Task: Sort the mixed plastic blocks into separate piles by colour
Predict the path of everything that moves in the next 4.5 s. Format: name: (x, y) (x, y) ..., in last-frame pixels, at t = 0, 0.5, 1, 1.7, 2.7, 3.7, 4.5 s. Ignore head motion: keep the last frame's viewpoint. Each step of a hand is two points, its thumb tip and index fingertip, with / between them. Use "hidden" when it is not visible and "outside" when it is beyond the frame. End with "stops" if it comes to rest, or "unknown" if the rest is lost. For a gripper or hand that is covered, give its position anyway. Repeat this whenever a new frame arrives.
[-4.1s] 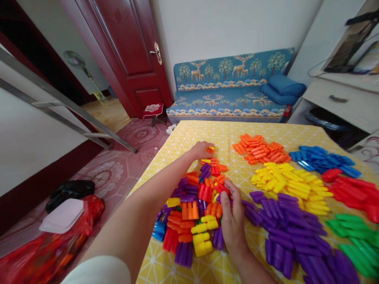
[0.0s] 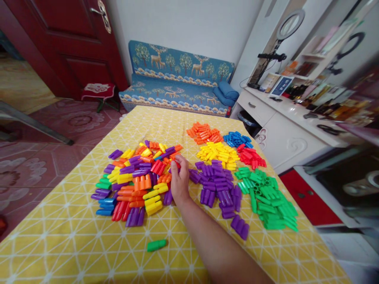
red triple block: (158, 167) (158, 167) (158, 167) (170, 167) (247, 157) hidden hidden
red plastic block: hidden hidden hidden hidden (152, 169) (169, 169) (250, 149)
right hand: (175, 163)/(176, 157) (177, 163)/(177, 157) (167, 170)/(167, 158) (166, 166)/(167, 162) (249, 147)/(248, 145) (167, 172)/(168, 164) (242, 145)/(245, 148)

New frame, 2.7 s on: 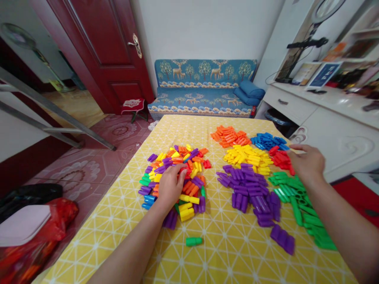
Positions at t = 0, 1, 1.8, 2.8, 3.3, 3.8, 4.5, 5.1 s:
red plastic block: (184, 171) (200, 171) (287, 151) hidden hidden hidden hidden hidden
purple multi-tube block: hidden hidden hidden hidden hidden (185, 157) (193, 164) (209, 161)
left hand: (185, 170)/(186, 167) (188, 179)/(192, 167) (189, 178)/(193, 176) (179, 168)/(179, 162) (185, 173)/(182, 155) (186, 163)/(186, 148) (188, 157)/(189, 160) (190, 168)/(191, 163)
right hand: (286, 149)/(284, 147) (199, 174)/(199, 167) (276, 148)/(280, 150) (189, 170)/(191, 161) (194, 174)/(196, 157) (196, 169)/(197, 157) (198, 167)/(198, 161) (210, 165)/(208, 160)

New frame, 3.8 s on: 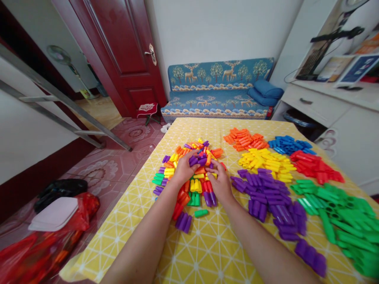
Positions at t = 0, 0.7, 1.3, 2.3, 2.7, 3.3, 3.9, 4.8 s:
purple multi-tube block: (198, 160) (206, 167) (223, 165) hidden hidden hidden hidden hidden
purple multi-tube block: hidden hidden (197, 168) (190, 162) (199, 168) (260, 179) hidden hidden
purple plastic block: hidden hidden hidden hidden hidden (203, 156) (213, 169) hidden
left hand: (198, 165)/(199, 151) (201, 160)/(202, 163) (203, 171)/(204, 166) (199, 160)/(200, 159) (214, 175)/(211, 164) (200, 158)/(206, 158) (212, 177)/(210, 157) (194, 170)/(193, 165)
right hand: (209, 173)/(210, 160) (211, 170)/(212, 164) (224, 169)/(222, 164) (218, 183)/(211, 167) (210, 185)/(204, 165) (262, 185)/(256, 173) (212, 177)/(209, 164) (241, 169)/(239, 168)

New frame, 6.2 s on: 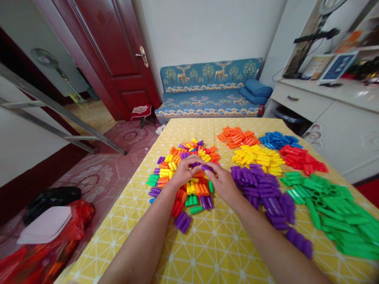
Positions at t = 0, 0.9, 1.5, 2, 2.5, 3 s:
small purple block: hidden (195, 165) (200, 168) (205, 170) stops
left hand: (205, 167)/(206, 166) (201, 168)/(203, 163) (201, 167)/(201, 156) (173, 150)/(173, 146) (172, 163)/(172, 154) (177, 160)/(179, 154)
right hand: (207, 171)/(203, 164) (278, 181)/(286, 186) (196, 179)/(196, 162) (202, 172)/(200, 167) stops

